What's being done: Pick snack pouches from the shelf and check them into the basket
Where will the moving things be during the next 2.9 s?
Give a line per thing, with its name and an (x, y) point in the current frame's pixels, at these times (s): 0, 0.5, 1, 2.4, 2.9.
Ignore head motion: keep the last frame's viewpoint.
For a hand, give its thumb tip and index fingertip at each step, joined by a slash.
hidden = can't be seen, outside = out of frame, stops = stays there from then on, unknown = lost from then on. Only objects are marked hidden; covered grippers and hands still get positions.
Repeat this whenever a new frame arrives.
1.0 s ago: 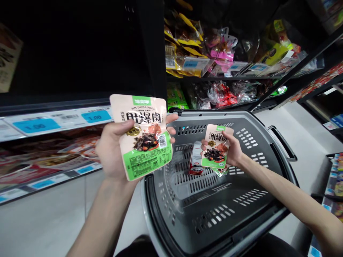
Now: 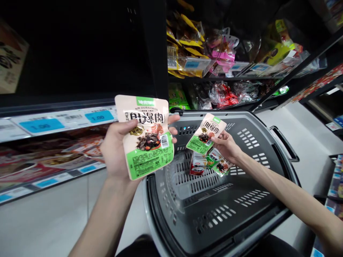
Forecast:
cream and green snack pouch: (145, 136) (145, 136) (146, 136) (165, 142) (176, 133)
cream and green snack pouch: (206, 134) (205, 135) (205, 135) (204, 139) (181, 131)
left hand: (137, 120)/(162, 107) (138, 120)/(163, 107) (139, 120)/(163, 108) (172, 127)/(180, 121) (194, 144)/(181, 114)
right hand: (210, 138)/(213, 130) (211, 138)/(213, 132) (210, 138)/(212, 131) (212, 139)/(214, 130) (178, 133)/(180, 130)

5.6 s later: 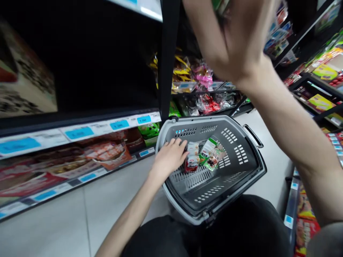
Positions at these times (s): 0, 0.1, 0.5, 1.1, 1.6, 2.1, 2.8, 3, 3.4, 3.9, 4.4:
cream and green snack pouch: hidden hidden hidden hidden hidden (212, 159) (202, 171) (187, 163) (183, 140) (186, 145) (179, 136)
cream and green snack pouch: (214, 158) (214, 158) (214, 158) (214, 158) (211, 158) (213, 157) (206, 162) (195, 151) (191, 147) (209, 136) (200, 148)
left hand: (188, 152)/(186, 145) (187, 151)/(185, 144) (187, 152)/(185, 144) (187, 153)/(185, 144) (186, 153)/(185, 143) (187, 153)/(185, 144) (191, 155)/(189, 143) (194, 153)/(188, 134) (187, 144)/(183, 132) (185, 140)/(186, 137) (178, 133)/(176, 124)

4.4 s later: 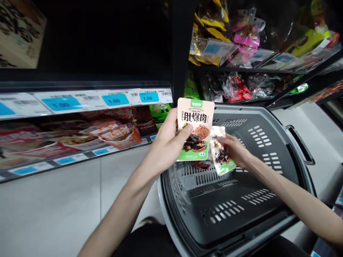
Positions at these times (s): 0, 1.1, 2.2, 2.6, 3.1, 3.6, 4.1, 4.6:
cream and green snack pouch: (194, 130) (207, 140) (207, 141) (208, 140) (209, 139) (209, 138) (210, 138) (202, 136)
cream and green snack pouch: (221, 151) (192, 178) stops
left hand: (194, 126)/(193, 111) (202, 138)/(207, 133) (195, 137)/(194, 139) (196, 136)/(199, 135) (197, 136)/(200, 128) (198, 136)/(200, 124) (207, 143)/(208, 133) (202, 137)/(203, 125)
right hand: (216, 140)/(212, 139) (209, 149)/(203, 147) (210, 150)/(205, 150) (211, 148)/(206, 149) (212, 147)/(207, 148) (213, 147)/(206, 143) (211, 149)/(207, 142) (214, 144)/(215, 143)

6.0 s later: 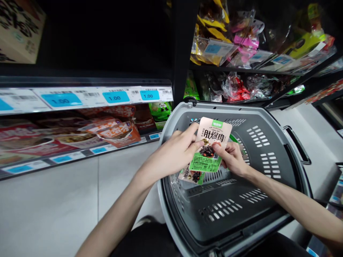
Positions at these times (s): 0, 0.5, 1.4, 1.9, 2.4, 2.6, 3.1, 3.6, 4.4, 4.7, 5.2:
left hand: (201, 143)/(203, 139) (203, 145)/(205, 137) (203, 152)/(205, 136) (203, 152)/(204, 135) (202, 153)/(203, 134) (202, 152)/(203, 134) (202, 152)/(203, 135) (201, 152)/(203, 135) (197, 150)/(204, 133) (198, 145)/(204, 134) (198, 145)/(203, 133)

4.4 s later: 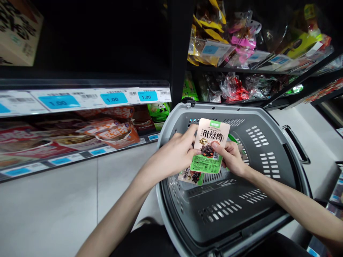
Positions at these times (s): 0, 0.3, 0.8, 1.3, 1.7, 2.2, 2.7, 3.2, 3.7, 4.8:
left hand: (196, 151)/(202, 134) (196, 145)/(203, 135) (196, 146)/(202, 134) (196, 154)/(203, 134) (194, 154)/(202, 132) (194, 155)/(202, 133) (194, 154)/(201, 132) (194, 154)/(201, 132) (195, 153)/(201, 132) (200, 142)/(201, 126)
right hand: (212, 144)/(216, 160) (216, 144)/(217, 159) (216, 142)/(216, 156) (217, 140)/(219, 155) (217, 140)/(218, 156) (216, 140)/(218, 156) (216, 140)/(219, 156) (216, 140)/(217, 156) (216, 140)/(218, 156) (217, 139)/(217, 152)

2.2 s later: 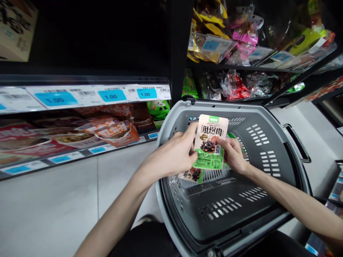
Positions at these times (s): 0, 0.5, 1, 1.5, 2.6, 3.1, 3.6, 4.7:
left hand: (194, 153)/(202, 131) (194, 152)/(201, 130) (194, 152)/(202, 130) (195, 152)/(201, 131) (200, 140)/(201, 124) (201, 140)/(203, 124) (203, 140)/(202, 125) (210, 147)/(206, 134)
right hand: (217, 138)/(219, 154) (217, 138)/(219, 155) (216, 139)/(218, 154) (216, 138)/(219, 155) (217, 137)/(217, 150) (219, 136)/(218, 148) (220, 135)/(220, 148) (220, 139)/(212, 145)

